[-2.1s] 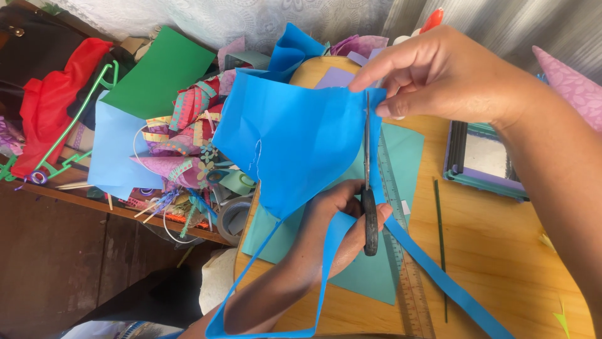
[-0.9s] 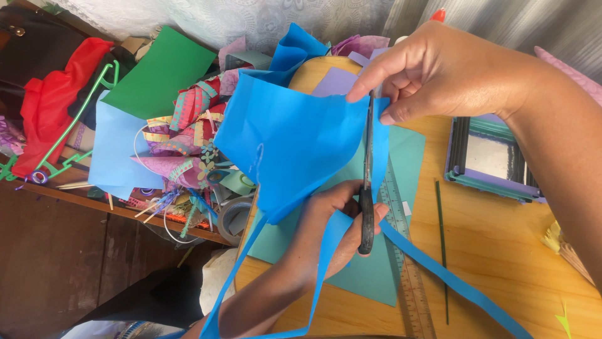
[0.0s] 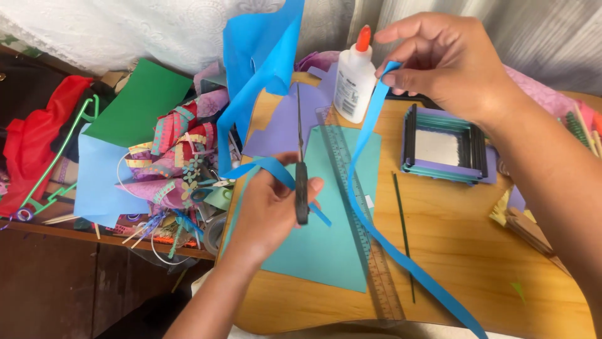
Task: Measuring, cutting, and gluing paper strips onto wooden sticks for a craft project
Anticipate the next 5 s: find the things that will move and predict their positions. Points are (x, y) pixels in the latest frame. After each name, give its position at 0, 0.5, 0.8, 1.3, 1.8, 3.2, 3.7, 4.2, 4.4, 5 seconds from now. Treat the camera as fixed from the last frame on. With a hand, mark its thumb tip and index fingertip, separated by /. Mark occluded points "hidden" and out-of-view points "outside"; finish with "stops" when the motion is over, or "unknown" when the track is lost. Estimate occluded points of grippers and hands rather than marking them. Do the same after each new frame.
black-handled scissors: (301, 162) (298, 173) (298, 171) (305, 174) stops
long blue paper strip: (381, 240) (405, 245) (417, 239) (424, 249) (409, 271) (390, 291) (376, 272) (375, 282) (371, 281) (372, 272)
bundle of wooden craft sticks: (534, 235) (534, 235) (534, 235) (534, 235) (534, 235) (511, 258) (492, 236) (496, 239) (500, 240) (531, 253)
wooden craft stick: hidden hidden hidden hidden hidden hidden hidden (476, 230) (476, 229) (466, 204)
left hand: (320, 181)/(304, 164) (303, 188)/(280, 171) (301, 188)/(282, 179) (385, 162)/(366, 134) (439, 185)/(432, 201) (436, 201)/(430, 202) (463, 232)/(465, 212) (454, 232)/(463, 218) (450, 227)/(456, 222) (420, 197)/(423, 196)
right hand: (385, 82)/(379, 43) (434, 101)/(435, 72) (443, 114)/(451, 97) (473, 137)/(481, 125) (518, 155)/(522, 148) (529, 270)/(524, 239) (508, 237)/(500, 225) (482, 253)/(492, 223) (486, 246)/(489, 226) (535, 265)/(531, 243)

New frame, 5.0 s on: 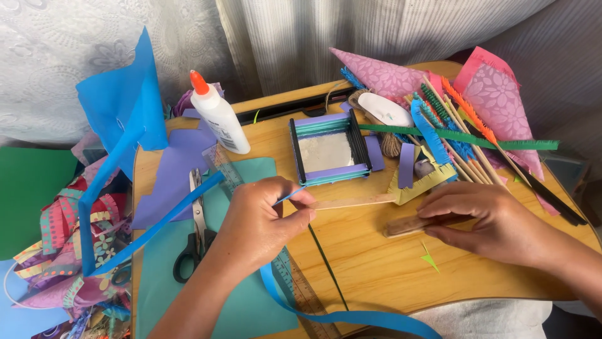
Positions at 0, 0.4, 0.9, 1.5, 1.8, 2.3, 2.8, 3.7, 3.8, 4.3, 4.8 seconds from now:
long blue paper strip: (287, 306) (286, 312) (257, 302) (263, 290) (264, 279) (245, 268) (241, 280) (238, 275) stops
bundle of wooden craft sticks: (422, 223) (433, 221) (448, 218) stops
wooden craft stick: (353, 202) (346, 212) (312, 197) (309, 191) (333, 187) (332, 185) (322, 195) stops
white glue bottle with orange cap: (221, 119) (221, 119) (221, 119) (221, 119) (221, 119) (221, 119) (221, 117) (207, 96) (180, 75) (180, 86) (129, 69)
left hand: (312, 211)/(315, 209) (326, 214)/(325, 217) (272, 200)/(269, 211) (291, 182)/(279, 184) (279, 165)/(282, 182) (228, 140)/(221, 132) (246, 139)/(217, 85) (215, 130)/(196, 99) (192, 109)/(164, 83) (184, 114)/(145, 65) (73, 47)/(84, 46)
right hand: (428, 234)/(419, 215) (353, 233)/(338, 197) (410, 186)/(436, 199) (324, 194)/(302, 198) (328, 186)/(315, 188) (331, 177)/(315, 177) (321, 194)/(307, 193) (326, 200)/(307, 190) stops

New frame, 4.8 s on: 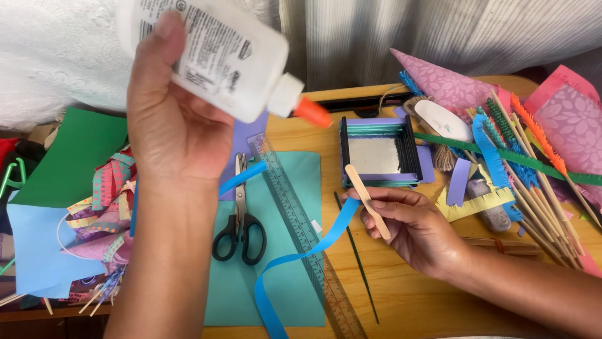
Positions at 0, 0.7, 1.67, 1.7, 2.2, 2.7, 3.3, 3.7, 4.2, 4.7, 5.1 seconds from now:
long blue paper strip: (273, 264) (279, 253) (281, 254) (281, 254) (281, 255) (278, 258) (267, 274) (268, 274) (274, 266) stops
wooden craft stick: (368, 202) (380, 204) (377, 208) (378, 208) (375, 209) (371, 208) (361, 216) (363, 215) (370, 213) (373, 215) (370, 212)
white glue bottle with orange cap: (214, 52) (314, 78) (323, 84) (323, 84) (322, 84) (301, 78) (291, 88) (286, 85) (297, 87) (320, 96) (300, 88)
left hand: (174, 25)/(178, 25) (343, 99)/(325, 70) (354, 110)/(340, 76) (355, 110)/(340, 76) (355, 112)/(345, 81) (328, 94)/(308, 59) (321, 91)/(307, 62) (314, 85)/(300, 62) (337, 100)/(317, 71) (362, 120)/(338, 71) (346, 102)/(323, 69)
right hand: (372, 207)/(352, 194) (383, 208)/(359, 191) (382, 210)/(358, 192) (382, 210)/(358, 192) (378, 212)/(356, 193) (375, 216)/(353, 194) (364, 231)/(345, 208) (367, 230)/(346, 207) (375, 223)/(348, 202) (377, 220)/(353, 198) (375, 222)/(348, 202)

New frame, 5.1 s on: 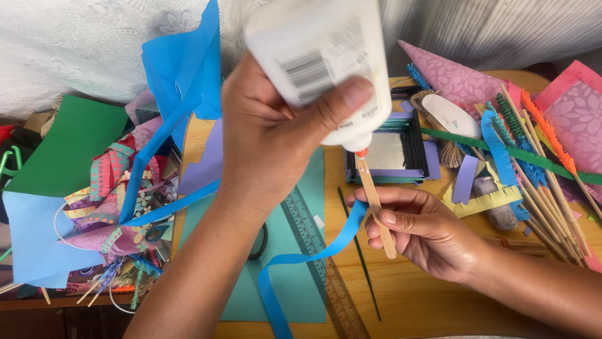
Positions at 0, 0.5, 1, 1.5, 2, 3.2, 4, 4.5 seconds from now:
long blue paper strip: (277, 260) (268, 275) (269, 276) (271, 272) (280, 302) (282, 300) (377, 183) (367, 231)
wooden craft stick: (376, 207) (365, 223) (365, 222) (370, 212) (381, 195) (377, 219) (375, 219) (357, 226)
white glue bottle with orange cap: (323, 69) (289, 84) (305, 87) (311, 102) stops
left hand: (362, 91)/(338, 54) (310, 96)/(309, 105) (305, 113)/(299, 112) (330, 117)/(337, 126) (357, 198)/(355, 202) (356, 199)/(357, 191) (376, 214)/(375, 214) (358, 214)/(358, 219)
right hand: (381, 218)/(354, 196) (370, 235)/(344, 213) (371, 233)/(347, 211) (376, 226)/(352, 199) (386, 209)/(368, 184) (376, 230)/(375, 209) (388, 220)/(391, 205) (403, 192)/(401, 186)

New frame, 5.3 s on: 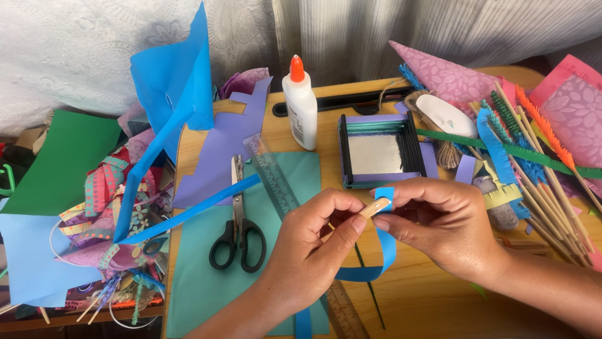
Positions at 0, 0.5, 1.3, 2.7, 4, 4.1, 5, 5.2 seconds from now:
left hand: (363, 218)/(366, 222) (362, 219)/(365, 219) (357, 219)/(370, 187) (361, 223)/(372, 196) (362, 218)/(377, 197) (363, 220)/(380, 199) (364, 221)/(382, 203) (363, 217)/(378, 199)
right hand: (380, 225)/(378, 201) (382, 226)/(380, 201) (390, 214)/(375, 193) (389, 213)/(382, 202) (401, 205)/(383, 198) (398, 201)/(386, 204) (391, 201)/(386, 204) (392, 200)/(381, 200)

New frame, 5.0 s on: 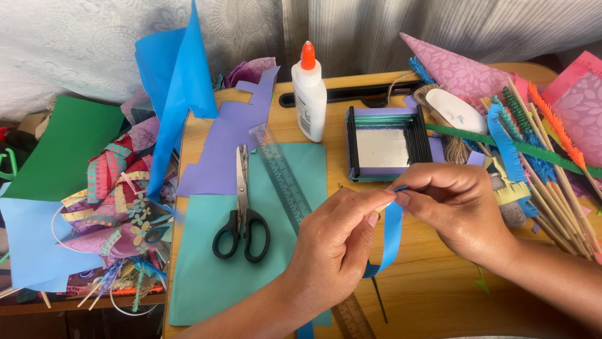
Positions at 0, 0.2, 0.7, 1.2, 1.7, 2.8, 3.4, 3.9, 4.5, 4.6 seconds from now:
long blue paper strip: (372, 270) (367, 270) (364, 268) (367, 271) (363, 276) (357, 268) (350, 275) (343, 281) (361, 266) (362, 265)
wooden craft stick: (378, 207) (374, 206) (371, 203) (361, 217) (362, 209) (365, 208) (366, 211) (362, 219) (368, 202) (371, 201)
left hand: (371, 214)/(391, 196) (371, 210)/(388, 192) (367, 207)/(382, 189) (374, 212)/(378, 194) (375, 202)/(376, 205) (375, 203)/(380, 194) (373, 198)/(373, 205) (376, 200)/(363, 214) (359, 219)/(377, 177) (360, 214)/(382, 181)
right hand: (398, 195)/(393, 198) (399, 195)/(389, 194) (400, 190)/(384, 193) (393, 198)/(385, 194) (386, 205)/(381, 204) (393, 192)/(387, 189) (383, 200)/(380, 203) (376, 207)/(374, 209) (397, 187)/(389, 181) (397, 185)/(391, 183)

